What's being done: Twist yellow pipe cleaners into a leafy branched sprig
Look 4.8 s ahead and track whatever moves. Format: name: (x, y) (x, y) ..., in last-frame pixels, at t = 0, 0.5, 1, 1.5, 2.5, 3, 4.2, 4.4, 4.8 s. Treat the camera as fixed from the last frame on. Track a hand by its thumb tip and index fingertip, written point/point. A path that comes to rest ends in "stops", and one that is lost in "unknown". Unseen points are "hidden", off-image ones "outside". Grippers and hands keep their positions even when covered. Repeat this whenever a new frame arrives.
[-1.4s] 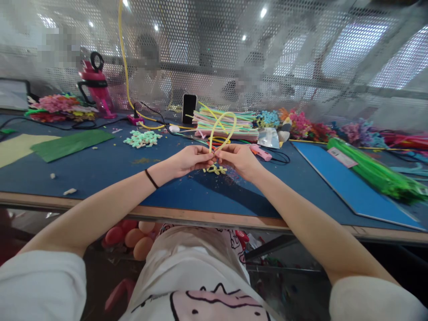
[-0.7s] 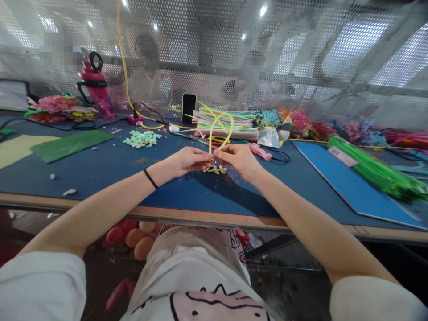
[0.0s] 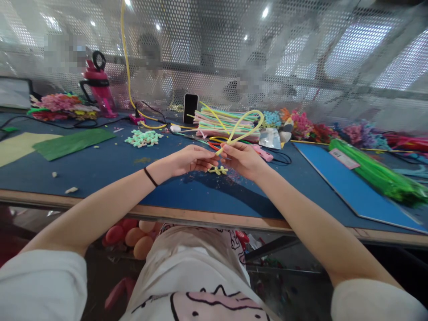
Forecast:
yellow pipe cleaner: (242, 129) (242, 130) (244, 131) (246, 133) (217, 145) (212, 146) (207, 158) (202, 160) (205, 154)
left hand: (219, 156)/(218, 160) (219, 152)/(215, 157) (219, 151)/(217, 154) (219, 152)/(214, 156) (222, 162)/(218, 163) (218, 155)/(215, 158) (206, 135)/(207, 138) (192, 126)/(192, 129) (214, 143)/(211, 146)
right hand: (223, 148)/(222, 148) (222, 146)/(222, 146) (222, 145)/(222, 146) (221, 147)/(220, 148) (212, 171)/(217, 171) (210, 177)/(216, 180) (209, 181)/(215, 182) (207, 186)/(214, 187) (204, 181)/(212, 183)

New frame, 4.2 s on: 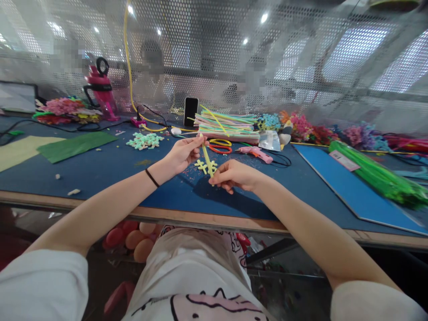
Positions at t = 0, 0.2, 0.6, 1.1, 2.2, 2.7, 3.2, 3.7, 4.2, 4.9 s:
yellow pipe cleaner: (207, 160) (202, 162) (205, 156) (200, 161) (199, 176) (198, 177) (204, 175) (216, 174) (215, 170) (210, 161)
left hand: (206, 138)/(207, 141) (192, 129)/(192, 132) (213, 146)/(211, 149) (214, 150)/(214, 158) (216, 163)/(210, 168) (215, 167)/(210, 170) (216, 163)/(211, 165) (217, 169)/(214, 170) (215, 162)/(211, 167) (216, 151)/(213, 155)
right hand: (209, 183)/(215, 184) (207, 188)/(214, 189) (204, 183)/(212, 185) (218, 153)/(217, 141) (217, 160)/(217, 163) (216, 161)/(216, 165) (220, 156)/(213, 157) (219, 162)/(218, 164) (214, 156)/(222, 162) (214, 154)/(216, 159)

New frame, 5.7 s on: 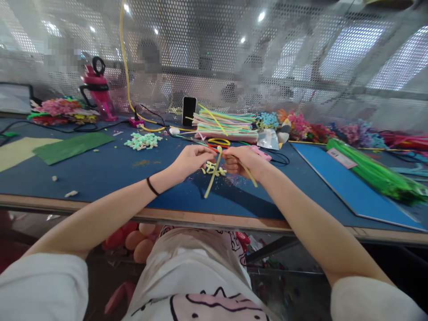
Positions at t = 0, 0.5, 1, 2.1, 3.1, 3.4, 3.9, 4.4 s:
yellow pipe cleaner: (219, 159) (213, 160) (214, 161) (215, 167) (215, 166) (214, 173) (215, 170) (212, 170)
left hand: (216, 155)/(216, 159) (218, 155)/(215, 159) (218, 157)/(215, 159) (220, 156)/(216, 161) (216, 155)/(212, 161) (219, 163)/(215, 167) (219, 162)/(213, 168) (211, 161)/(211, 162)
right hand: (220, 154)/(226, 157) (215, 156)/(219, 162) (219, 153)/(220, 157) (217, 152)/(217, 152) (219, 153)/(216, 152) (219, 159)/(217, 158) (218, 160)/(220, 160) (213, 158)/(220, 163)

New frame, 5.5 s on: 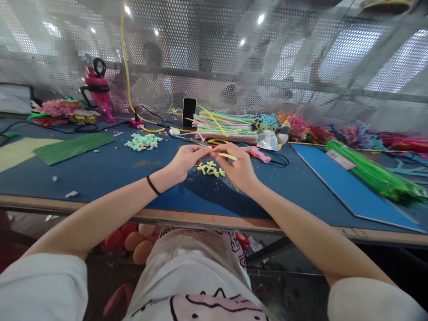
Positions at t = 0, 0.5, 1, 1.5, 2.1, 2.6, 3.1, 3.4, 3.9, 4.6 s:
yellow pipe cleaner: (219, 155) (210, 153) (221, 157) (222, 160) (219, 157) (217, 154) (218, 162) (217, 164) (221, 155) (220, 156)
left hand: (212, 149)/(212, 155) (205, 146)/(202, 153) (206, 149)/(216, 149) (218, 152)/(217, 154) (214, 153)/(215, 152) (214, 150)/(213, 153) (214, 156)/(214, 158) (217, 153)/(211, 157) (221, 162)/(216, 155) (215, 166)/(213, 167)
right hand: (215, 154)/(212, 153) (220, 149)/(221, 150) (218, 153)/(218, 158) (212, 163)/(218, 169) (214, 153)/(219, 161) (214, 155)/(216, 163) (211, 162)/(215, 170) (213, 156)/(213, 156) (219, 151)/(219, 153) (220, 155)/(221, 160)

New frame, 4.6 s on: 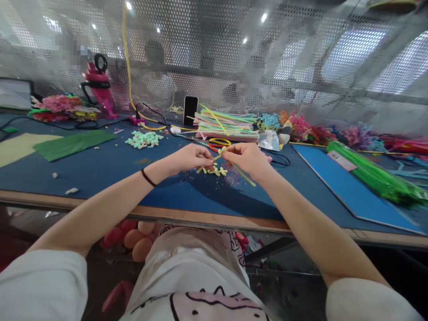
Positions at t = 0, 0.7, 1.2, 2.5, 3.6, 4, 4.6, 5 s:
left hand: (216, 165)/(214, 166) (220, 158)/(219, 158) (218, 159)/(219, 159) (222, 161)/(219, 164) (220, 156)/(217, 158) (219, 153)/(215, 157) (219, 151)/(214, 154) (222, 153)/(218, 157)

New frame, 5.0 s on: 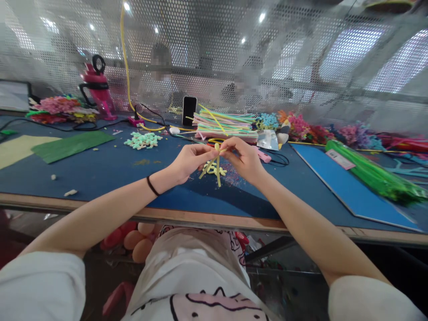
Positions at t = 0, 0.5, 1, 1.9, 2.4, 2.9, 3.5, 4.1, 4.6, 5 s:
left hand: (221, 153)/(217, 157) (220, 154)/(218, 155) (213, 154)/(212, 155) (213, 147)/(211, 150) (214, 150)/(212, 154) (214, 151)/(214, 151) (215, 155)/(214, 153) (212, 151)/(213, 150) (214, 158)/(211, 161) (212, 159)/(217, 146)
right hand: (221, 152)/(221, 152) (222, 153)/(220, 155) (220, 150)/(223, 159) (214, 154)/(219, 158) (212, 158)/(218, 162) (215, 155)/(217, 156) (218, 152)/(218, 155) (218, 154)/(217, 154) (216, 157)/(216, 160) (221, 156)/(221, 159)

